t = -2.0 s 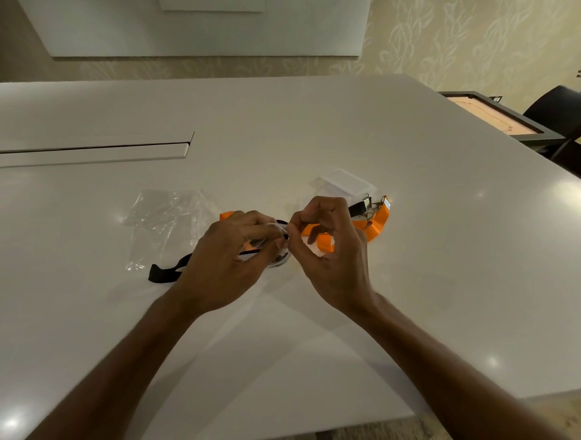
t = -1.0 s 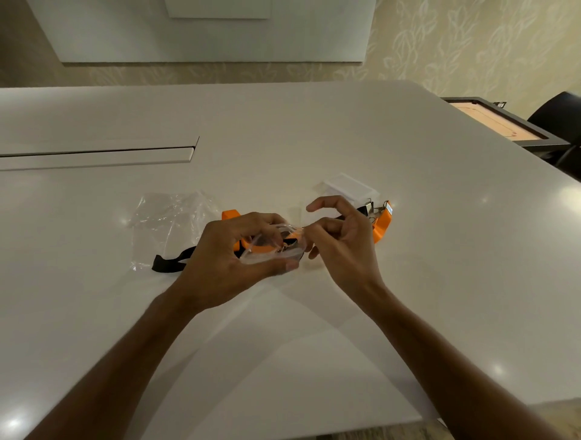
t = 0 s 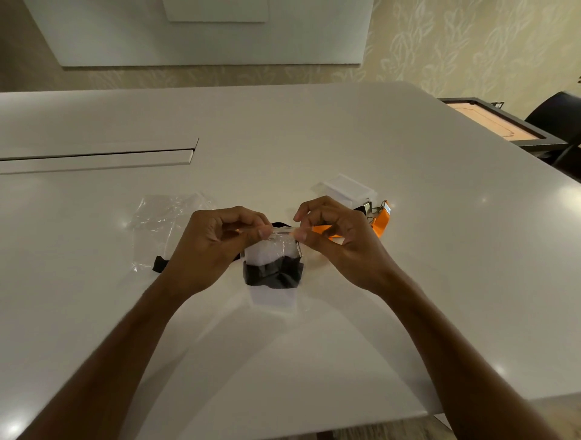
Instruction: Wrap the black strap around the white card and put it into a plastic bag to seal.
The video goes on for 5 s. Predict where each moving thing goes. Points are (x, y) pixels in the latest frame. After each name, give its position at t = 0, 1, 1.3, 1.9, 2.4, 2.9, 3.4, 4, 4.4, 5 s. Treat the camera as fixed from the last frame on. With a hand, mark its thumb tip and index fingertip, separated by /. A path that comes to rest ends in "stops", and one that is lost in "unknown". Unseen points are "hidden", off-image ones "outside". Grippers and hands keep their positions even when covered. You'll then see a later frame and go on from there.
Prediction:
left hand: (267, 232)/(269, 231) (264, 234)/(263, 237) (258, 233)/(255, 238) (251, 234)/(256, 228) (255, 240)/(249, 237) (252, 233)/(252, 215) (248, 229)/(253, 230) (244, 228)/(250, 231) (249, 227)/(256, 226) (250, 225)/(253, 227)
right hand: (296, 231)/(300, 235) (282, 239)/(276, 234) (283, 239)/(289, 239) (300, 234)/(299, 229) (295, 239)/(295, 221) (300, 232)/(298, 221) (301, 228)/(297, 233) stops

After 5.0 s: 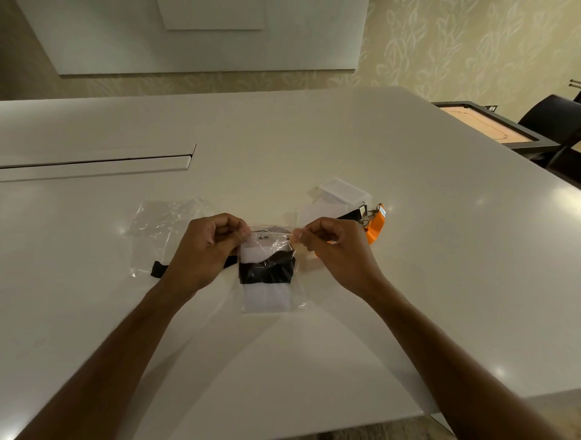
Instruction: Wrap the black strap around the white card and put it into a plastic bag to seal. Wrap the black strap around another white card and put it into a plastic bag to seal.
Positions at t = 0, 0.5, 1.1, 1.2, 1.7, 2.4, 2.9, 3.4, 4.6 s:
clear plastic bag containing a strap-wrapped card: (267, 269) (268, 264) (264, 256) (261, 253) (214, 245) (51, 251) (3, 222) outside outside
left hand: (246, 230)/(250, 231) (241, 229)/(244, 230) (234, 223)/(239, 221) (229, 219)/(234, 218) (181, 209)/(189, 210) outside/(8, 226) outside outside (103, 229)/(104, 230)
right hand: (297, 230)/(296, 239) (304, 230)/(300, 238) (281, 241)/(291, 215) (270, 264)/(290, 203) (214, 294)/(230, 203) (34, 286)/(78, 228) outside/(37, 203) outside/(16, 176) (174, 222)/(183, 213)

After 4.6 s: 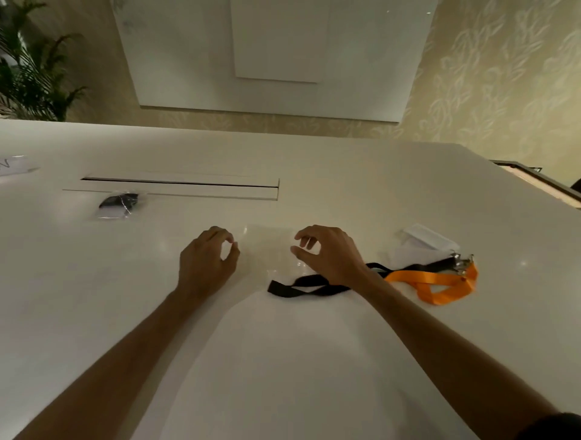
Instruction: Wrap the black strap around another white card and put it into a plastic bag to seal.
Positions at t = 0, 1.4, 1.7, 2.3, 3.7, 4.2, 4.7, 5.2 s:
white card in a badge holder: (430, 239) (443, 210) (436, 196) (398, 103) (389, 187) (447, 175) (385, 124) (365, 123)
black lanyard strap: (322, 286) (322, 286) (322, 286) (405, 222) (489, 184) (431, 188) (391, 197) (387, 168)
left hand: (236, 246)/(233, 247) (420, 229)/(400, 213) (441, 202)/(430, 183) (416, 122)/(395, 105) (386, 189)/(384, 177) (457, 181)/(437, 164) (398, 143)/(383, 123) (377, 135)/(360, 119)
right hand: (296, 248)/(300, 241) (454, 235)/(466, 198) (465, 227)/(473, 173) (456, 149)/(433, 142) (488, 122)/(474, 131) (453, 156)/(445, 176) (408, 177)/(394, 188) (403, 166)/(392, 178)

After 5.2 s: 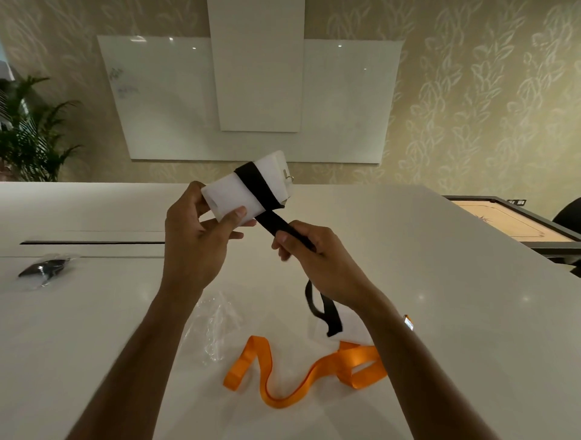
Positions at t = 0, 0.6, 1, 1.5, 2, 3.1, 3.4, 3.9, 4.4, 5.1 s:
white card in a badge holder: (248, 191) (263, 245) (309, 277) (293, 228) (270, 198) (253, 211) (262, 232) (262, 232) (266, 237) (268, 239)
black lanyard strap: (286, 231) (296, 226) (309, 252) (293, 228) (273, 198) (265, 209) (275, 227) (275, 228) (279, 237) (281, 237)
left hand: (244, 206)/(225, 191) (264, 252)/(255, 248) (289, 279)/(280, 269) (275, 246)/(271, 225) (256, 217)/(251, 189) (258, 223)/(247, 213) (267, 228)/(251, 196) (263, 214)/(265, 199) (262, 222)/(267, 205) (267, 224)/(273, 205)
right hand: (280, 236)/(273, 248) (310, 210)/(293, 192) (350, 208)/(315, 186) (343, 194)/(293, 200) (288, 243)/(270, 217) (318, 207)/(305, 196) (302, 215)/(292, 202) (295, 218)/(292, 210) (299, 233)/(293, 225) (301, 217)/(302, 211)

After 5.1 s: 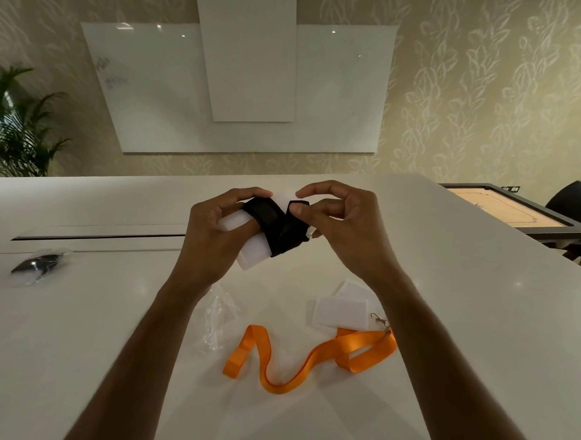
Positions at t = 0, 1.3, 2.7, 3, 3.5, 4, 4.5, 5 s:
white card in a badge holder: (263, 228) (265, 229) (261, 228) (266, 228) (264, 229) (274, 257) (283, 360) (273, 422)
black lanyard strap: (276, 226) (270, 223) (268, 221) (273, 223) (271, 225) (275, 256) (284, 360) (269, 424)
left hand: (262, 213)/(267, 193) (249, 212)/(266, 198) (248, 207)/(260, 195) (253, 210)/(265, 196) (253, 209)/(262, 195) (256, 239)/(270, 223) (254, 328)/(268, 305) (210, 315)/(191, 307)
right hand: (296, 205)/(297, 198) (260, 236)/(267, 213) (261, 234)/(271, 198) (260, 237)/(275, 194) (257, 237)/(272, 198) (269, 297)/(281, 216) (292, 402)/(293, 331) outside/(279, 384)

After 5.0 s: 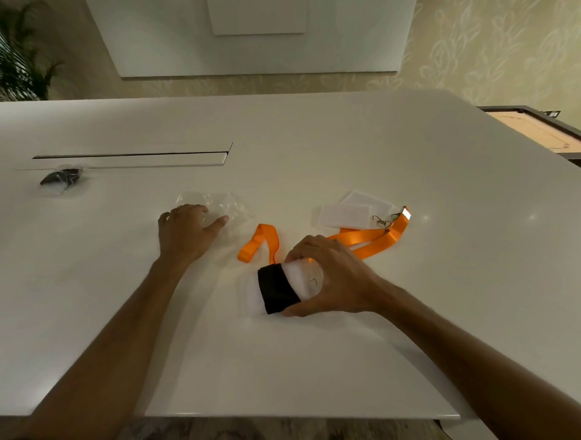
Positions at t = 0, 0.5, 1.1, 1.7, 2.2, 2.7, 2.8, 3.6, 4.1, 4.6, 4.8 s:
clear plastic zip bag: (200, 218) (201, 220) (269, 197) (293, 210) (292, 216) (294, 216) (299, 217) (300, 214) (284, 218) (240, 243) (241, 244)
left hand: (223, 216)/(205, 211) (209, 213)/(206, 209) (270, 178)/(272, 177) (292, 196)/(286, 203) (277, 202)/(276, 211) (288, 208)/(282, 219) (286, 209)/(279, 222) (313, 243)/(292, 181) (297, 236)/(279, 187) (258, 262)/(235, 215) (259, 263)/(239, 216)
right hand: (283, 312)/(286, 263) (282, 275)/(285, 242) (286, 200)/(285, 198) (295, 208)/(295, 208) (310, 203)/(310, 188) (304, 216)/(291, 207) (319, 212)/(300, 205) (288, 224)/(285, 210) (302, 205)/(294, 204) (284, 316)/(282, 260) (282, 316)/(279, 262)

